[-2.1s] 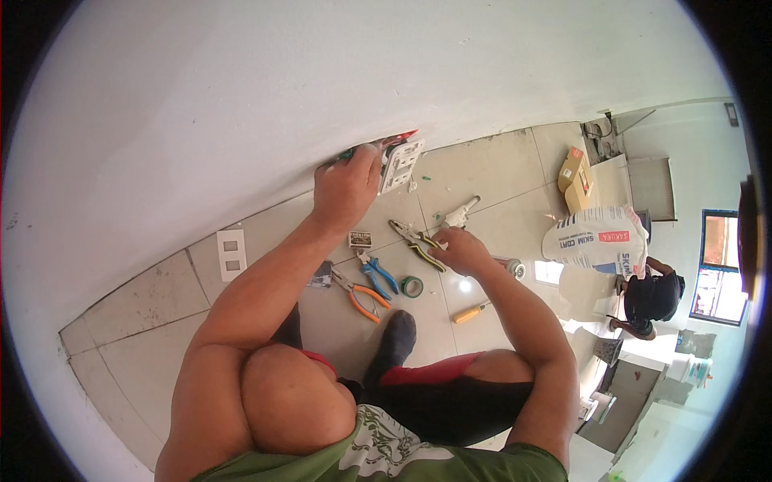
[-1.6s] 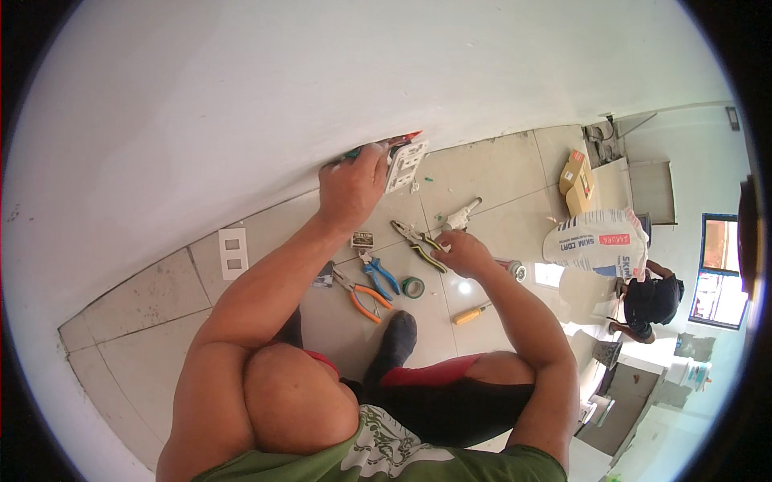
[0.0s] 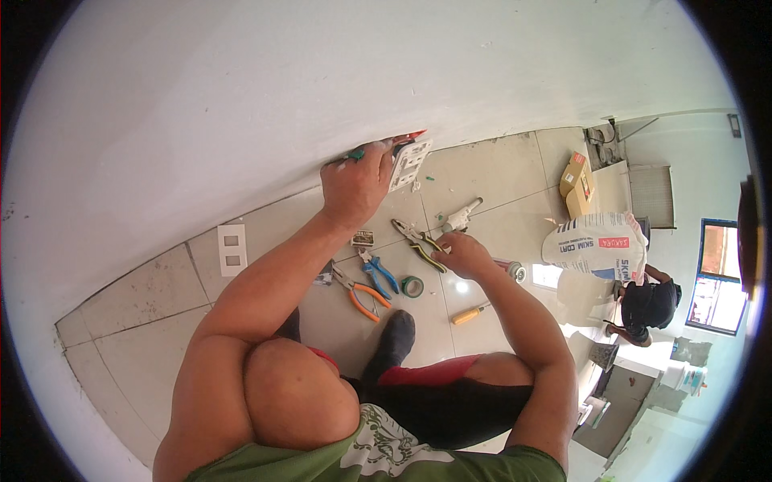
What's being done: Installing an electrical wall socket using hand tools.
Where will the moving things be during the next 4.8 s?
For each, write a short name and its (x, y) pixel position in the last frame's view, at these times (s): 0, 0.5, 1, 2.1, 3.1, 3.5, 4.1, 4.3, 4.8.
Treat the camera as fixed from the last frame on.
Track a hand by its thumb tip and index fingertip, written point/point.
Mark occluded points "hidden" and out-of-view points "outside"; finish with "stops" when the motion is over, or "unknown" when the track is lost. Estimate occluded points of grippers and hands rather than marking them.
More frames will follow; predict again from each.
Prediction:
right hand: (434, 255)/(441, 246) (433, 255)/(441, 246) (432, 256)/(440, 247) (432, 257)/(440, 247) (432, 256)/(439, 246) (433, 256)/(440, 247) (431, 258)/(439, 248) (427, 265)/(435, 253) (423, 270)/(431, 259)

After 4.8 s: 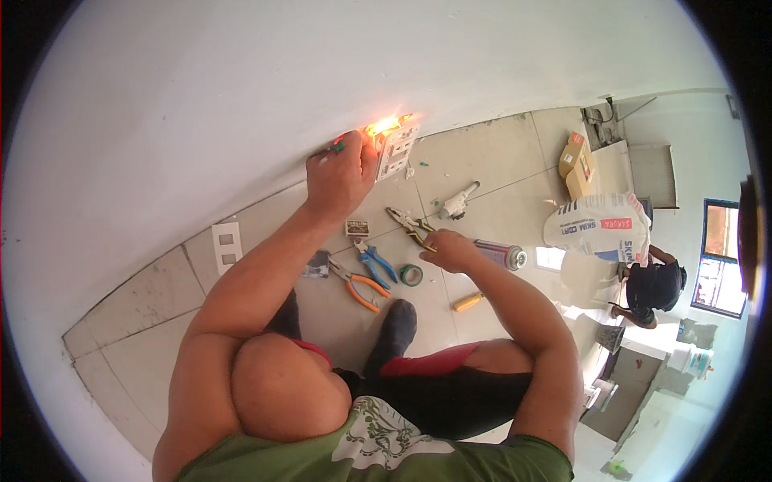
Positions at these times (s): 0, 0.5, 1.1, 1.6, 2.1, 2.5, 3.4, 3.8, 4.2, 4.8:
matchstick: (376, 130) (382, 130) (422, 229) (383, 206) (370, 129) (377, 127) (385, 128) hidden hidden hidden
left hand: (368, 143)/(363, 148) (373, 143)/(367, 146) (378, 229)/(381, 222) (372, 212)/(369, 206) (361, 147)/(357, 140) (367, 138)/(363, 137) (375, 141)/(373, 132) (377, 208)/(370, 207) (342, 193)/(336, 190) (383, 172)/(365, 161)

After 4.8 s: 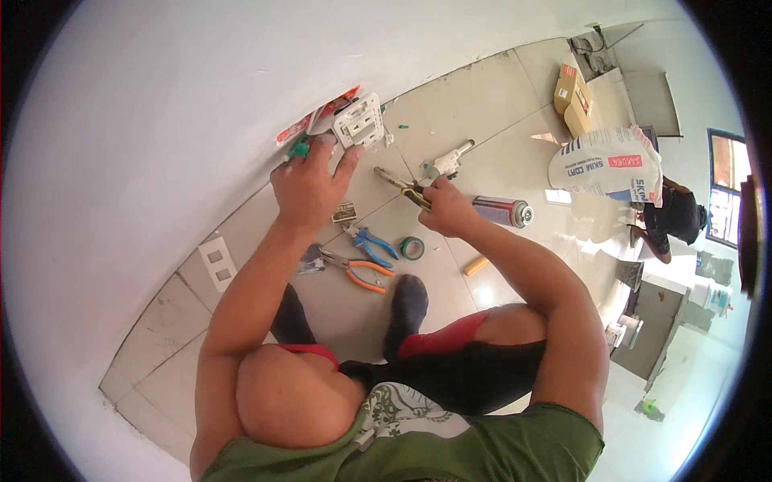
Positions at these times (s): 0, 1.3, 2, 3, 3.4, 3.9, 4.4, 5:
yellow and black pliers: (409, 190) (405, 157) (426, 234) (412, 154) (411, 152) (405, 154) (419, 164) (432, 172)
left hand: (355, 151)/(332, 143) (355, 135)/(331, 142) (356, 140)/(337, 141) (361, 135)/(340, 141) (361, 138)/(342, 144) (357, 138)/(339, 147) (351, 143)/(328, 144) (332, 146)/(317, 125)
right hand: (425, 214)/(429, 202) (432, 212)/(440, 195) (450, 272)/(450, 250) (439, 216)/(437, 183) (439, 213)/(437, 177) (437, 212)/(440, 191) (450, 218)/(442, 189) (438, 221)/(435, 206)

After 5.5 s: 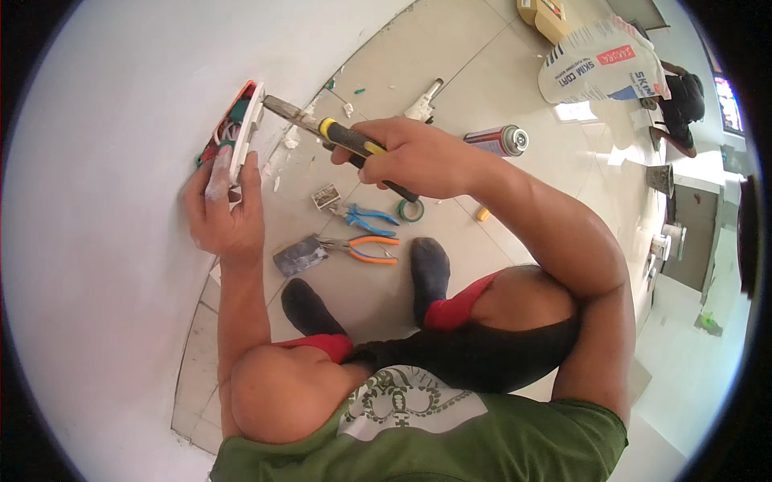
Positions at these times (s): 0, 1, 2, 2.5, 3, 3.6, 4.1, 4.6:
yellow and black pliers: (334, 133) (335, 136) (312, 109) (298, 101) (292, 110) (310, 217) (346, 140) (343, 127)
white wall socket: (246, 133) (242, 133) (233, 143) (261, 125) (248, 137) (270, 133) (261, 111) (271, 122)
left hand: (248, 156)/(227, 148) (249, 157)/(226, 150) (247, 134)/(222, 124) (184, 249)/(159, 231) (195, 341)/(172, 330) (230, 149)/(212, 134) (326, 140)/(270, 120) (304, 138)/(244, 112)
right hand: (369, 174)/(350, 165) (361, 182)/(354, 181) (362, 155)/(360, 135) (309, 157)/(312, 147) (328, 148)/(319, 125) (336, 242)/(332, 231) (359, 191)/(344, 166) (364, 179)/(345, 142)

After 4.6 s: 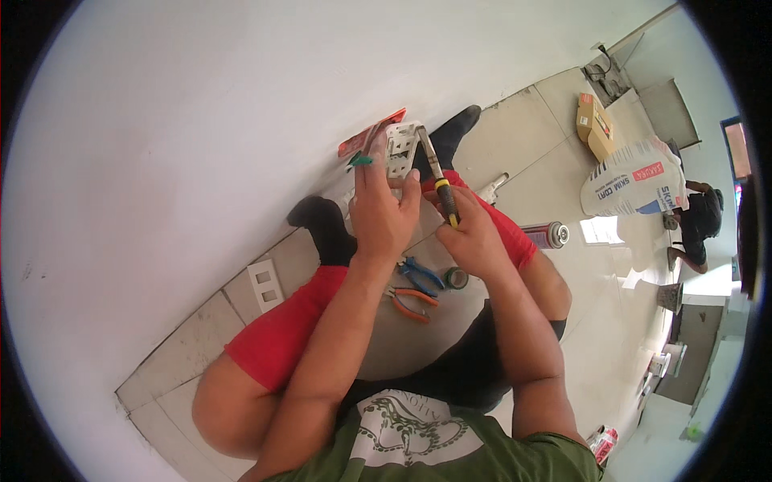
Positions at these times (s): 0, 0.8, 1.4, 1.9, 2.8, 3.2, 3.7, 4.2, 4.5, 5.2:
yellow and black pliers: (440, 181) (436, 178) (453, 163) (445, 168) (440, 197) (424, 176) (429, 181) (414, 172) (431, 183) (403, 171)
white wall socket: (402, 148) (413, 143) (411, 142) (402, 149) (365, 147) (364, 139) (373, 140) (368, 137) (381, 146) (358, 127)
left hand: (411, 175)/(378, 132) (407, 151)/(387, 121) (410, 145)/(385, 119) (409, 148)/(386, 120) (363, 162)/(345, 171) (365, 149)/(335, 153) (357, 152)/(330, 155) (351, 169)/(328, 175) (390, 137)/(392, 147) (365, 105)/(373, 112)
right hand: (444, 228)/(437, 194) (450, 224)/(449, 186) (472, 200)/(473, 183) (468, 212)/(466, 191) (445, 239)/(438, 207) (431, 220)/(416, 198) (427, 220)/(399, 204) (421, 218)/(419, 200) (418, 224)/(409, 216) (402, 214)/(403, 199)

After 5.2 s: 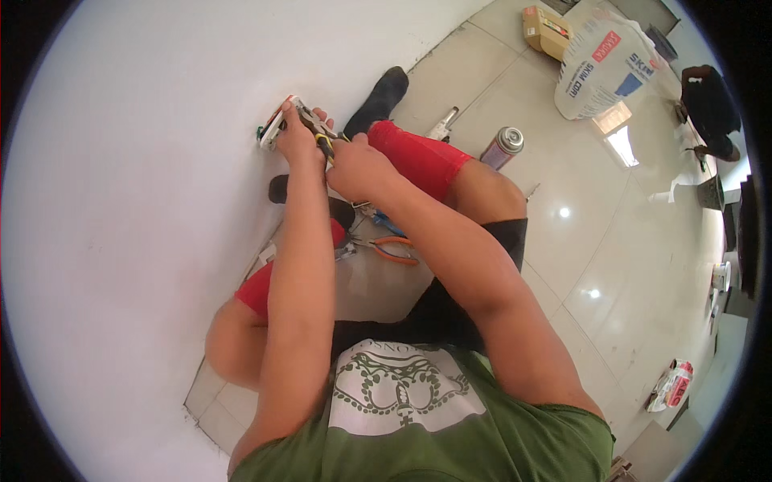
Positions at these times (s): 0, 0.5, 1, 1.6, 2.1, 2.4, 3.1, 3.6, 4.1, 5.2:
yellow and black pliers: (323, 136) (420, 233) (416, 235) (389, 229) (388, 233) (388, 233) (388, 233) (388, 233) (388, 233) hidden
white wall socket: (280, 120) (398, 181) (358, 193) (330, 182) (347, 196) (364, 205) (369, 208) (367, 207) (365, 215) (357, 207)
left hand: (285, 104)/(300, 105) (262, 133)/(288, 144) (340, 146)/(369, 159) (331, 202)/(331, 165) (342, 206)/(344, 182) (357, 216)/(359, 192) (362, 218)/(365, 198) (360, 216)/(364, 200) (356, 210)/(357, 207) (353, 219)/(355, 202)
right hand: (337, 169)/(342, 158) (421, 261)/(414, 253) (433, 270)/(422, 262) (412, 260)/(397, 240) (376, 212)/(378, 205) (380, 212)/(382, 204) (381, 217)/(382, 208) (377, 215)/(383, 218) (374, 220)/(381, 198) (376, 230)/(380, 214)

